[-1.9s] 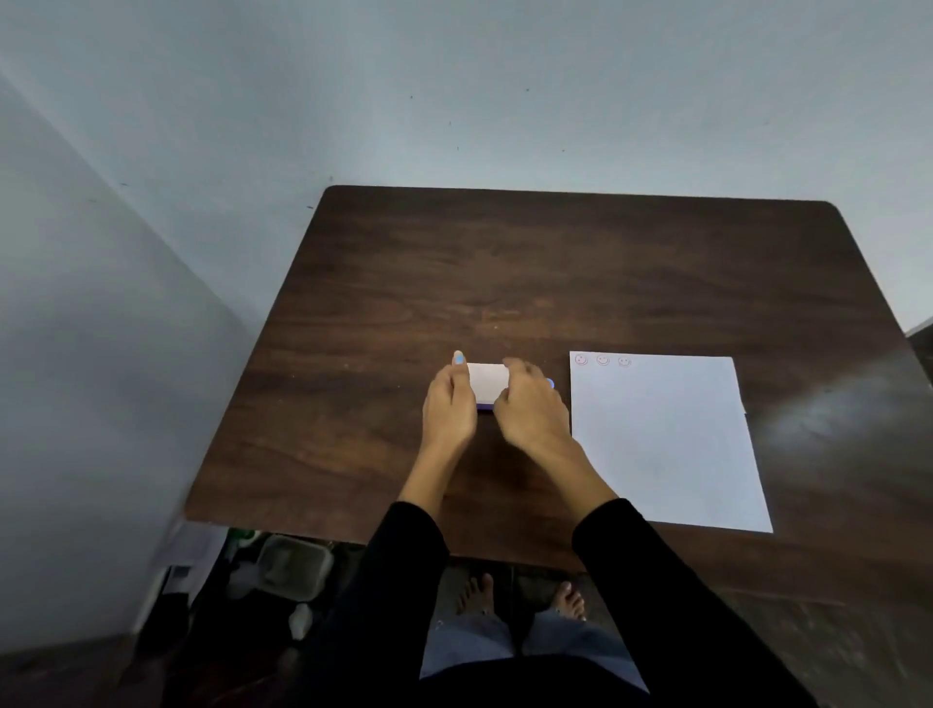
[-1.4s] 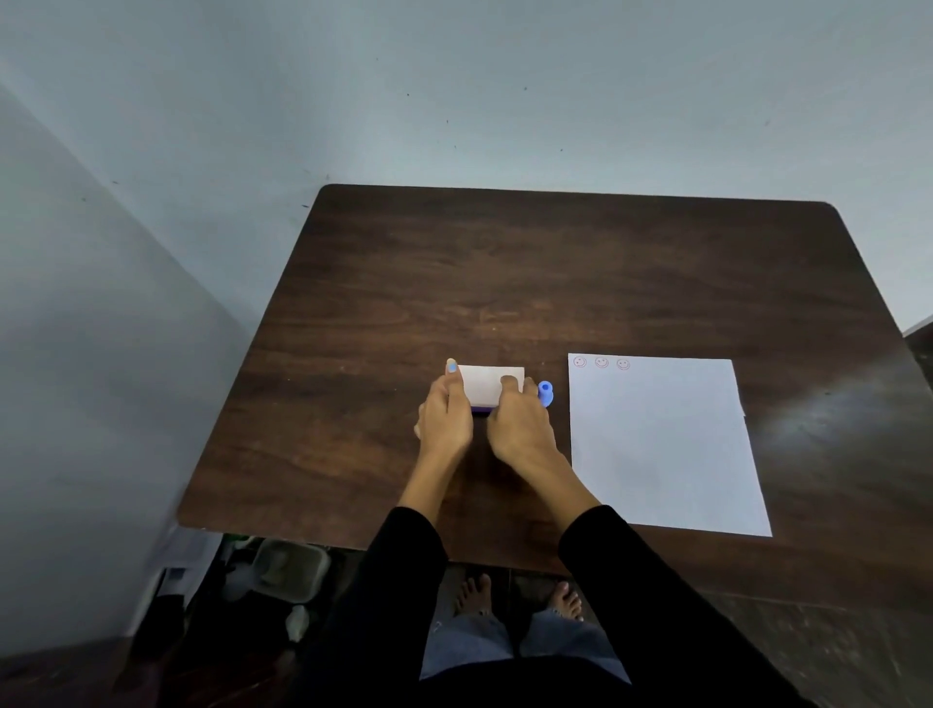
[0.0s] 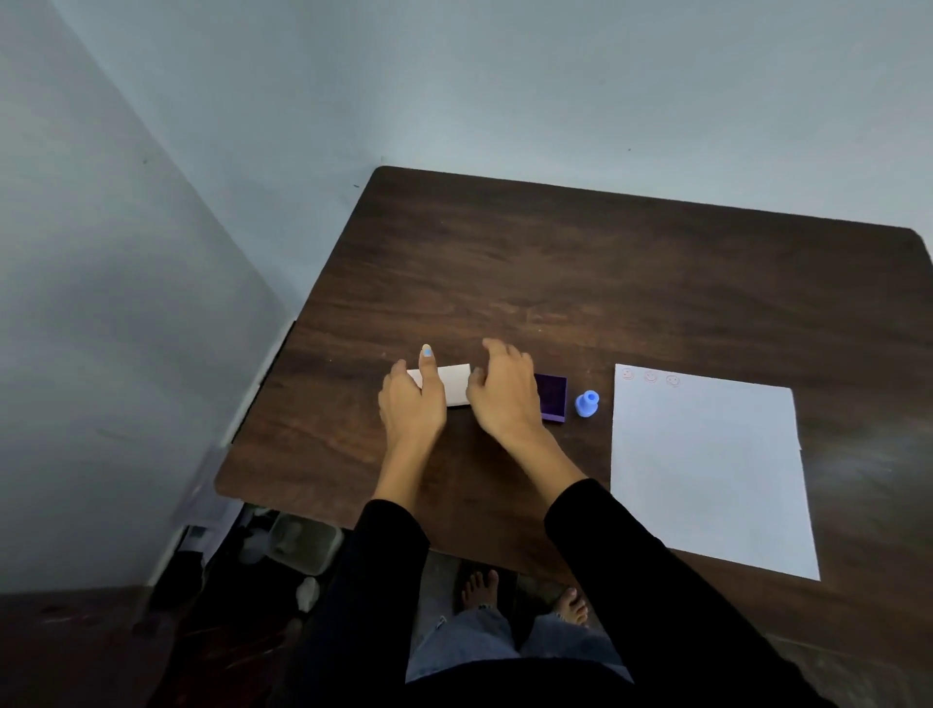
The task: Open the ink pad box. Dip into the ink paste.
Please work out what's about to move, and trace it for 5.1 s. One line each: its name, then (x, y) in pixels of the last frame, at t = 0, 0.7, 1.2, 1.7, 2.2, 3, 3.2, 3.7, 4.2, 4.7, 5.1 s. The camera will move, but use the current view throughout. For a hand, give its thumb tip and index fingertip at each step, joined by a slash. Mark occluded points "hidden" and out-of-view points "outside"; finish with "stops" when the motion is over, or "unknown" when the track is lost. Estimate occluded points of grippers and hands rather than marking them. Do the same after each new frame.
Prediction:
small blue stamp with red face: (588, 400) (594, 400) (609, 372) (609, 372) (610, 365) (651, 343) (647, 343) (601, 356) (544, 381) (540, 389) (541, 389)
round blue stamp cap: (585, 409) (582, 407) (594, 374) (595, 374) (595, 375) (617, 444) (611, 440) stops
left hand: (423, 347)/(410, 364) (580, 421)/(566, 378) (596, 385)/(586, 363) (596, 382)/(591, 360) (601, 386)/(588, 362) (610, 457)/(605, 434) (604, 452)/(595, 429) (558, 418)/(477, 359) (544, 419)/(489, 358) stops
right hand: (481, 366)/(488, 337) (585, 401)/(588, 394) (610, 361)/(611, 358) (600, 356)/(607, 359) (605, 365)/(601, 352) (649, 342)/(639, 336) (643, 341)/(634, 336) (602, 349)/(598, 348) (532, 382)/(540, 369) (531, 391)/(539, 380) (527, 390)/(539, 383)

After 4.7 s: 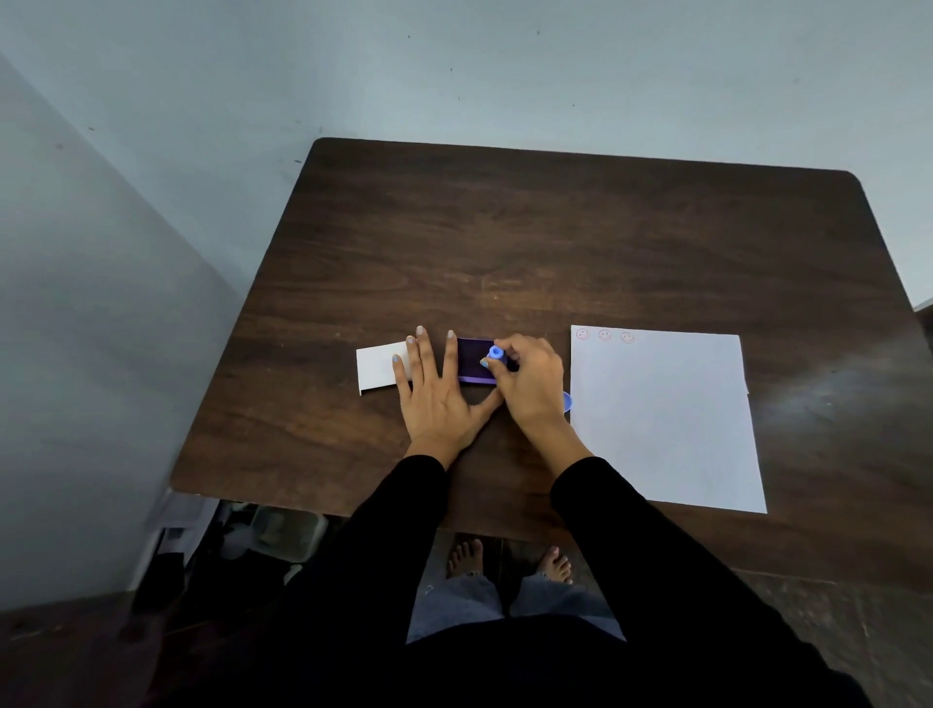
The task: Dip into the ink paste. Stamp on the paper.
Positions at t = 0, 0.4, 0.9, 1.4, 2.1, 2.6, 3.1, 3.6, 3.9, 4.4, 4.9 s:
small blue stamp with red face: (496, 355) (496, 355) (496, 355) (608, 305) (685, 337) (678, 329) (664, 337) (655, 337) stops
left hand: (502, 386)/(447, 332) (501, 384)/(446, 332) (503, 386)/(447, 332) (524, 364)/(475, 317) (583, 378)/(574, 348) (584, 322)/(571, 282) stops
right hand: (488, 358)/(496, 347) (485, 357)/(497, 350) (486, 355)/(498, 349) (614, 298)/(605, 308) (695, 332)/(675, 338) (681, 320)/(686, 320) (659, 330)/(670, 327) (646, 335)/(659, 328) stops

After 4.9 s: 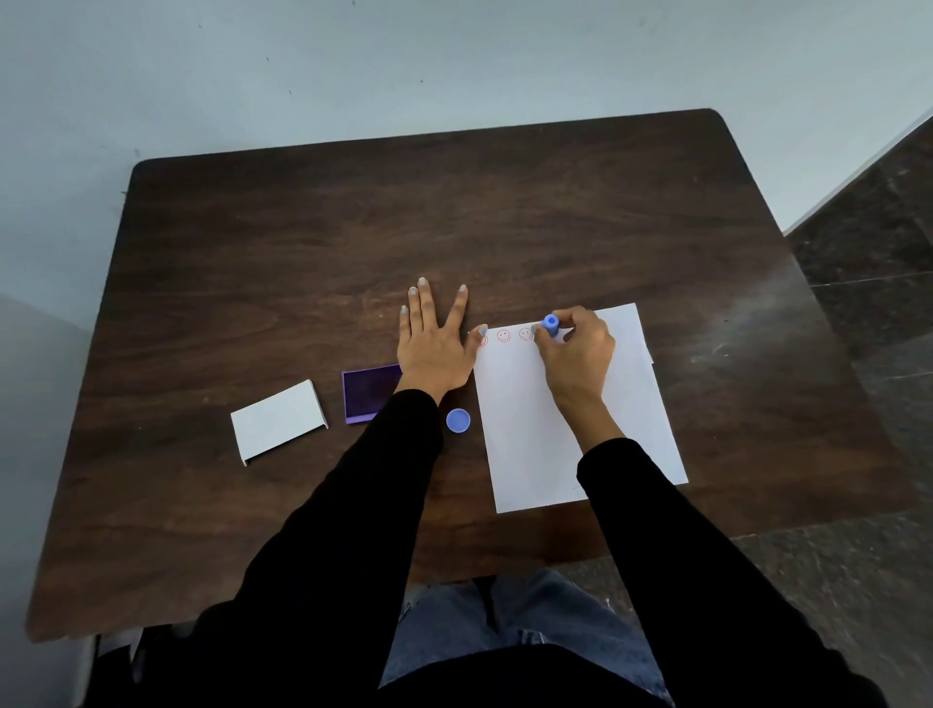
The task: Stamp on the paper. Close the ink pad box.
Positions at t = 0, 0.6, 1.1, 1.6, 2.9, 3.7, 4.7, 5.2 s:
small blue stamp with red face: (551, 324) (612, 288) (599, 290) (579, 304) (438, 328) (432, 339) (453, 373) (453, 373)
round blue stamp cap: (458, 420) (458, 420) (458, 420) (456, 422) (427, 340) (424, 349) (456, 377) (456, 377)
left hand: (481, 323)/(458, 283) (480, 323)/(459, 285) (475, 416)/(457, 366) (460, 431)/(457, 401) (443, 350)/(425, 329) (434, 360)/(418, 338) (206, 404)/(212, 401) (196, 440)/(217, 419)
right hand: (536, 322)/(550, 319) (608, 277)/(615, 284) (604, 277)/(604, 289) (586, 290)/(579, 307) (429, 328)/(438, 312) (425, 343)/(433, 329) (324, 381)/(330, 356) (306, 424)/(310, 382)

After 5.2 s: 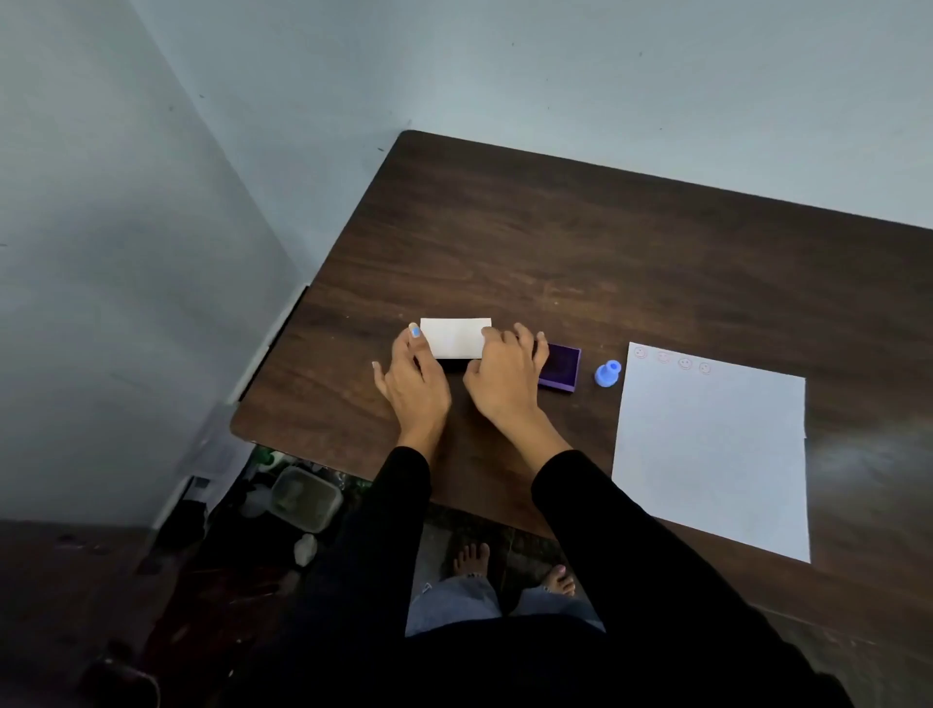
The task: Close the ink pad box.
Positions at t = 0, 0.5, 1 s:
white ink pad lid: (455, 339) (550, 354) (543, 360)
left hand: (408, 335)/(417, 330) (513, 356)/(495, 330) (509, 366)/(499, 340)
right hand: (478, 362)/(490, 331) (571, 371)/(585, 352) (564, 383)/(580, 361)

